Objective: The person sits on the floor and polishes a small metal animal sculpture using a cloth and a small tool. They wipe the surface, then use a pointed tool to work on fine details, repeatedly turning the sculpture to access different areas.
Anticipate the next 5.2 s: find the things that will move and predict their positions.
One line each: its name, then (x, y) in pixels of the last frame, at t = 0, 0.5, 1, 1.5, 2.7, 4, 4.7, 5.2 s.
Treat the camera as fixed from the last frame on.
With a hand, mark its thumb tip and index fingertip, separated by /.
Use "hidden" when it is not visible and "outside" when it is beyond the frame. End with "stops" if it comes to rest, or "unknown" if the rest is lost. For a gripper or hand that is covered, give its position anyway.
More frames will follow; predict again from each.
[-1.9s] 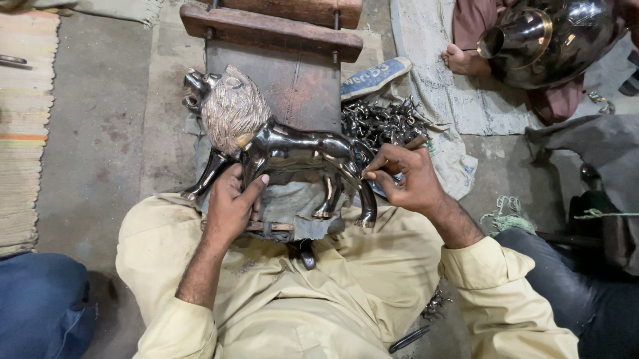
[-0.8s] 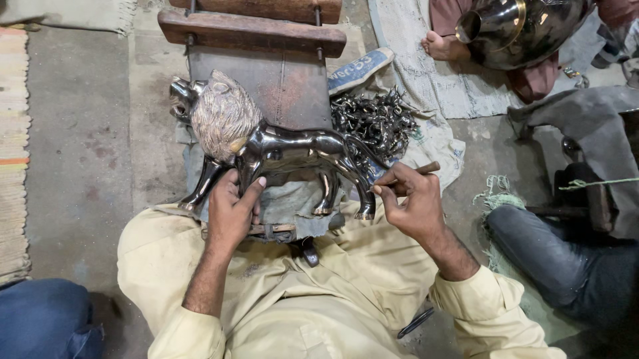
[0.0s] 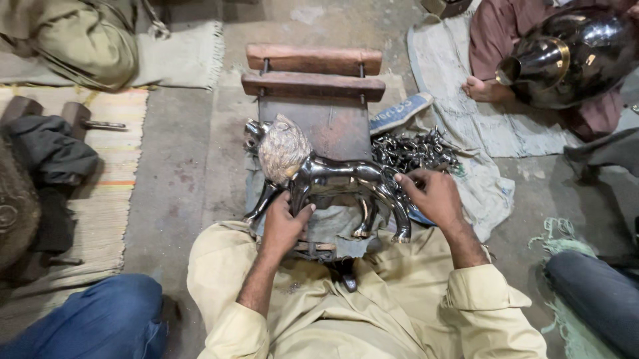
shiny metal lion sculpture: (321, 175) (335, 173) (357, 203) (347, 199) (348, 218) (348, 203) (342, 207) (337, 210)
pointed engraving tool: (424, 177) (438, 214) (413, 291) (378, 193) (326, 175) (385, 219) (383, 223) (376, 224)
left hand: (312, 205)/(306, 203) (307, 205)/(300, 190) (326, 209)/(318, 194) (313, 204)/(300, 194) (314, 202)/(298, 190) (294, 185)/(292, 183) (287, 178)/(288, 177) (274, 178)/(291, 173)
right hand: (402, 176)/(410, 177) (415, 218)/(413, 221) (402, 292)/(397, 281) (352, 206)/(350, 197) (315, 191)/(313, 183) (379, 227)/(384, 206) (370, 219)/(377, 209) (368, 224)/(374, 215)

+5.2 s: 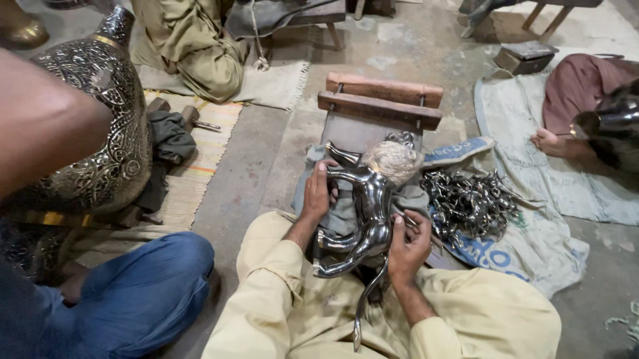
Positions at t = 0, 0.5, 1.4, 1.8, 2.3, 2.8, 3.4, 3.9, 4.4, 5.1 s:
shiny metal lion sculpture: (372, 201) (367, 192) (366, 189) (364, 189) (360, 189) (359, 187) (359, 188) (357, 191) (356, 192) (351, 191)
pointed engraving tool: (408, 220) (410, 213) (345, 137) (343, 136) (344, 136) (351, 135) (357, 138) (363, 142) (369, 147) (370, 159)
left hand: (321, 164)/(337, 166) (317, 158)/(331, 157) (317, 159)/(331, 157) (318, 159)/(331, 157) (316, 158)/(331, 157) (316, 158)/(329, 156) stops
right hand: (400, 219)/(407, 212) (399, 209)/(404, 202) (334, 158)/(334, 154) (333, 158)/(332, 155) (337, 160)/(337, 155) (344, 160)/(342, 156) (350, 162)/(347, 158) (353, 164)/(351, 160) (356, 166)/(353, 164) (356, 174)/(352, 170)

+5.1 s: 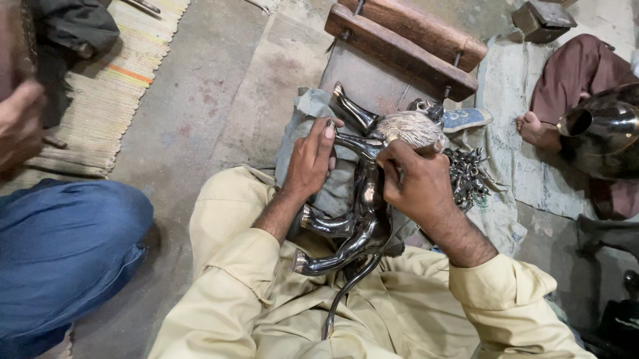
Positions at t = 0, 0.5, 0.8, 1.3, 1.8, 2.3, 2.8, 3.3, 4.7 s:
pointed engraving tool: (413, 153) (420, 179) (417, 175) (414, 168) (414, 172) (411, 185) (412, 195) (410, 203) (415, 151)
right hand: (386, 165)/(384, 159) (387, 176)/(388, 170) (382, 169)/(386, 164) (381, 164)/(385, 160) (381, 170)/(384, 166) (380, 185)/(381, 181) (379, 195)/(383, 191) (378, 205)/(381, 203) (383, 154)/(386, 149)

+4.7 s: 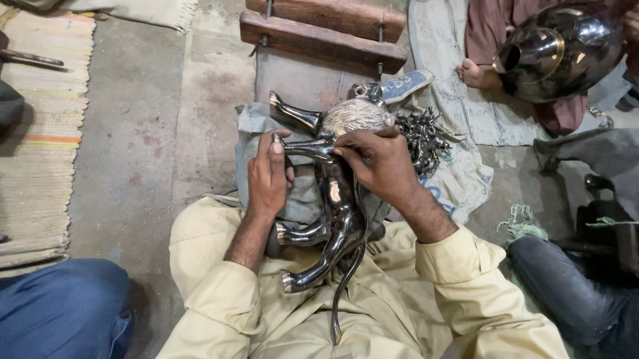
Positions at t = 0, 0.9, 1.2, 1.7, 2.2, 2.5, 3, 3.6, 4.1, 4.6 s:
pointed engraving tool: (368, 140) (370, 153) (372, 157) (376, 171) (381, 188) (382, 192) (386, 196) (387, 196) (410, 229) (373, 272)
left hand: (278, 142)/(289, 132) (277, 144)/(287, 133) (277, 145)/(287, 133) (276, 146)/(287, 134) (277, 147)/(287, 134) (276, 146)/(287, 135) (278, 144)/(289, 134) (278, 143)/(289, 134) (275, 142)/(287, 133) (279, 145)/(288, 153)
right hand: (339, 150)/(340, 145) (344, 161)/(342, 157) (346, 166)/(344, 160) (349, 177)/(347, 172) (352, 192)/(352, 187) (353, 196)/(351, 189) (357, 202)/(355, 197) (358, 208)/(358, 203) (380, 235)/(377, 241) (359, 270)/(352, 274)

